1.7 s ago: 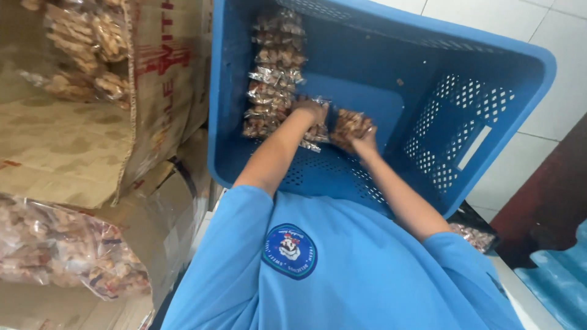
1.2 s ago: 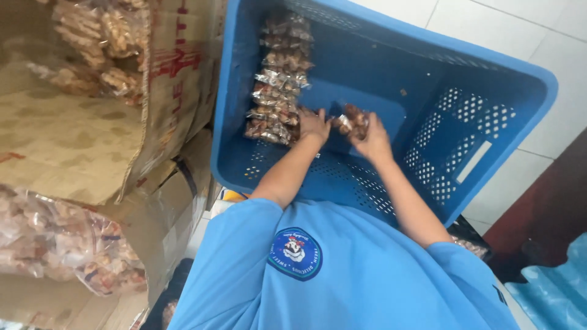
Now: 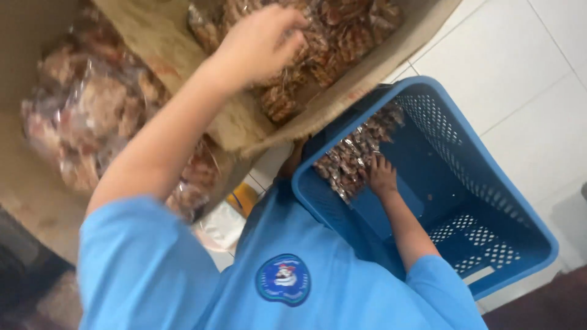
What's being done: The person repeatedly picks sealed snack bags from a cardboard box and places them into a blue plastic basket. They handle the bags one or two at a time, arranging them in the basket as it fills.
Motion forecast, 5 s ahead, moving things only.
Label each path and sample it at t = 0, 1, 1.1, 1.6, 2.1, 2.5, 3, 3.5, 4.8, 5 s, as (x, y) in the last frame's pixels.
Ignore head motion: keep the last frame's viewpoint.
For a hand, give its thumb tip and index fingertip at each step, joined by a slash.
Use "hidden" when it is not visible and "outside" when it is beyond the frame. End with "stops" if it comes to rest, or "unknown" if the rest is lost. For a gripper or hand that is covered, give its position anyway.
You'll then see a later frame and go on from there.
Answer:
clear bag of twisted snacks with label: hidden outside (337, 13) (347, 13) outside (380, 244) (354, 266) (374, 259) (371, 311) (362, 307)
clear bag of twisted snacks with label: hidden hidden hidden (349, 45) (365, 22) (389, 250) outside (419, 329) (369, 324) (361, 319)
left hand: (297, 36)/(302, 24) outside (334, 4)/(337, 16) (348, 38)/(346, 36) outside (339, 237)/(334, 236) (326, 258)/(334, 235) (377, 255)/(382, 230) outside/(381, 292) outside/(364, 295)
right hand: (360, 170)/(374, 152) (364, 215)/(365, 210) (363, 215)/(362, 210) (365, 215)/(363, 210) (388, 183)/(381, 176) (394, 236)/(407, 209) outside/(456, 315) outside/(440, 319) (374, 317)/(383, 296) (364, 320)/(387, 298)

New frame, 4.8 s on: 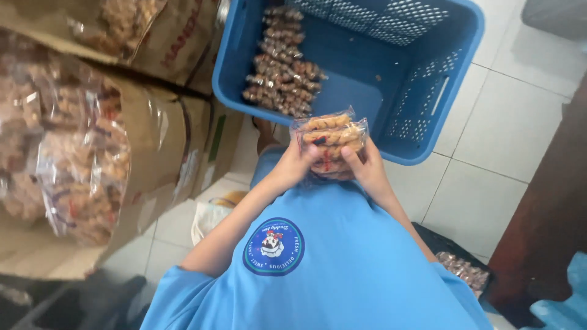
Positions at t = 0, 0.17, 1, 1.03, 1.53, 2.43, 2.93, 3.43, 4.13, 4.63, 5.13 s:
clear bag of twisted snacks with label: (326, 131) (320, 139) (328, 42) (325, 43) (311, 61) (315, 59) stops
clear bag of twisted snacks with label: (335, 148) (330, 154) (332, 44) (330, 44) (314, 51) (320, 47) stops
clear bag of braided snacks: hidden hidden hidden hidden hidden outside (184, 5) outside outside (288, 91) (280, 92)
clear bag of braided snacks: hidden hidden hidden hidden hidden hidden hidden (176, 12) outside (374, 86) (395, 117)
left hand: (334, 131)/(327, 112) (341, 158)/(319, 130) (226, 56)/(232, 38) (223, 56)/(231, 37) (215, 36)/(228, 26) outside (178, 13)/(180, 20) (169, 3)/(166, 7) outside (268, 99)/(264, 99) (246, 63)/(274, 63)
right hand: (341, 146)/(344, 130) (335, 156)/(347, 128) (339, 62)/(337, 29) (336, 60)/(333, 29) (303, 63)/(316, 46) (325, 115)/(337, 96) (323, 103)/(324, 98) (323, 99)/(320, 99) outside (378, 85)/(381, 76) (381, 125)/(381, 104)

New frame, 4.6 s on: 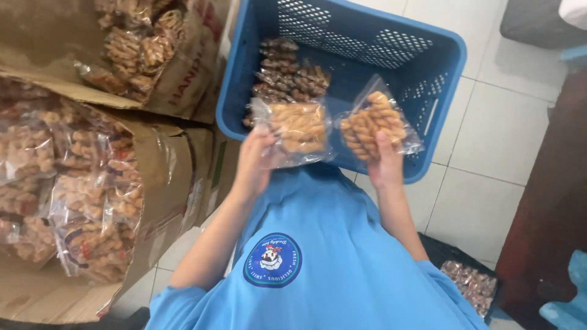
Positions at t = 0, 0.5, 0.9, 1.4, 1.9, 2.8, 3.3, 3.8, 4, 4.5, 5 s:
clear bag of braided snacks: (295, 130) (291, 136) (298, 117) (323, 122) (326, 125) (334, 169) (339, 142) (341, 146) (336, 146) (372, 116) (384, 120)
clear bag of braided snacks: (375, 124) (396, 149) (379, 130) (395, 110) (403, 117) (349, 160) (340, 153) (340, 153) (336, 153) (368, 122) (379, 125)
left hand: (277, 139)/(273, 138) (259, 114)/(284, 111) (281, 114)/(292, 109) (311, 124)/(310, 107) (316, 128)/(315, 117) (322, 144)/(335, 156) (298, 141)/(313, 133) (343, 158)/(298, 106) (340, 171)/(330, 140) (297, 98)/(294, 98) (283, 136)/(296, 123)
right hand: (379, 122)/(381, 114) (384, 158)/(382, 137) (375, 140)/(389, 121) (385, 120)/(405, 111) (396, 127)/(414, 112) (355, 175)/(359, 143) (332, 167)/(353, 137) (347, 165)/(344, 136) (332, 165)/(342, 142) (349, 133)/(378, 121) (365, 129)/(397, 124)

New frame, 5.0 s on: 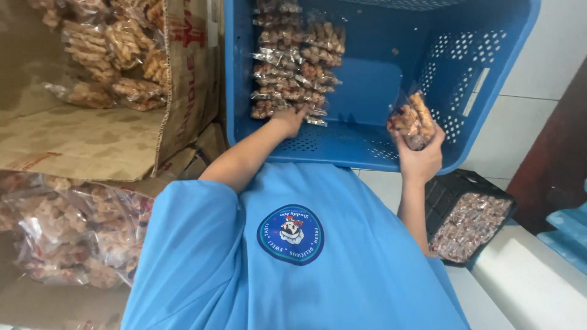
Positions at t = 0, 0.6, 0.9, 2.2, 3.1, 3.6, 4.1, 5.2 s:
clear bag of braided snacks: (415, 119) (413, 116) (413, 120) (361, 96) (354, 128) (351, 125) (386, 153) (337, 235)
clear bag of braided snacks: (409, 125) (407, 122) (406, 125) (357, 108) (350, 137) (348, 134) (382, 159) (341, 220)
clear bag of golden twisted snacks: hidden hidden hidden (98, 36) (121, 41) (31, 7) (357, 146) (332, 230)
left hand: (296, 126)/(308, 106) (314, 101)/(318, 89) (312, 90)/(316, 54) (80, 42)/(48, 4) (164, 77)/(147, 65) outside (354, 171)/(363, 144) (324, 207)/(334, 213)
right hand: (393, 132)/(431, 123) (391, 131)/(429, 121) (391, 132)/(427, 123) (348, 123)/(371, 87) (339, 144)/(370, 132) (340, 147)/(359, 114) (374, 166)/(388, 134) (354, 225)/(358, 222)

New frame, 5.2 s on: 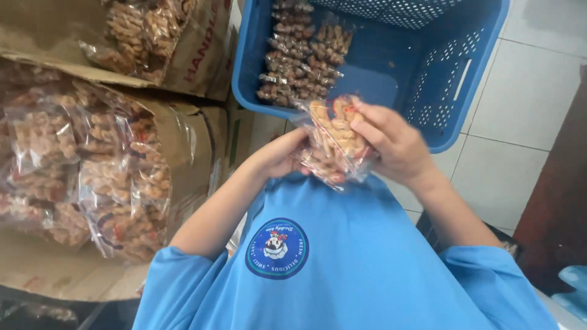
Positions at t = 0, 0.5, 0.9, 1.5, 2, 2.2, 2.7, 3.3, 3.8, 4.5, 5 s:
clear bag of braided snacks: (332, 154) (304, 167) (297, 163) (298, 132) (379, 72) (391, 66) (371, 25) (336, 13) (324, 22) (332, 8) (335, 9)
clear bag of braided snacks: (338, 136) (309, 157) (299, 157) (298, 137) (379, 76) (391, 68) (378, 18) (341, 5) (330, 16) outside outside
clear bag of golden twisted snacks: (327, 159) (291, 173) (283, 168) (296, 107) (393, 34) (402, 39) outside outside outside outside outside
left hand: (321, 124)/(330, 140) (274, 201)/(271, 127) (287, 155)/(270, 96) (300, 144)/(274, 91) (370, 14)/outside (359, 22)/(355, 20) (332, 49)/(331, 38) (333, 41)/(327, 36) (316, 57)/(316, 49) outside outside
right hand: (351, 140)/(355, 118) (309, 174)/(334, 135) (344, 138)/(321, 134) (304, 155)/(321, 107) (379, 77)/(384, 63) (389, 67)/(405, 65) (371, 32)/(391, 1) (335, 27)/outside (322, 28)/(316, 5) (351, 7)/(366, 3) (345, 10)/(349, 16)

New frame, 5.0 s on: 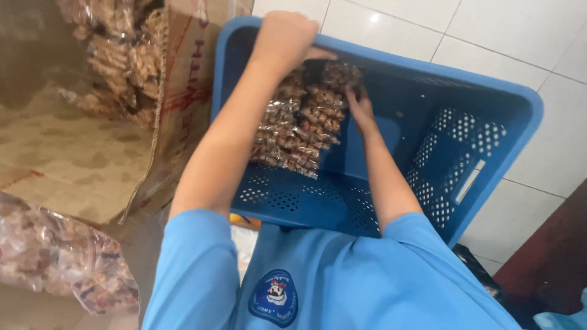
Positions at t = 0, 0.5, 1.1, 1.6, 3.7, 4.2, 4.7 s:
clear bag of braided snacks: (338, 81) (336, 99) (331, 108) stops
clear bag of braided snacks: (341, 73) (340, 91) (334, 98) stops
left hand: (335, 60)/(298, 45) (347, 80)/(314, 68) (343, 84)/(311, 74) (346, 89)/(311, 79) unknown
right hand: (348, 86)/(356, 82) (353, 100)/(363, 93) (321, 114)/(350, 118) (337, 95)/(341, 88) (350, 207)/(354, 201) (337, 236)/(334, 218) (329, 248)/(329, 221)

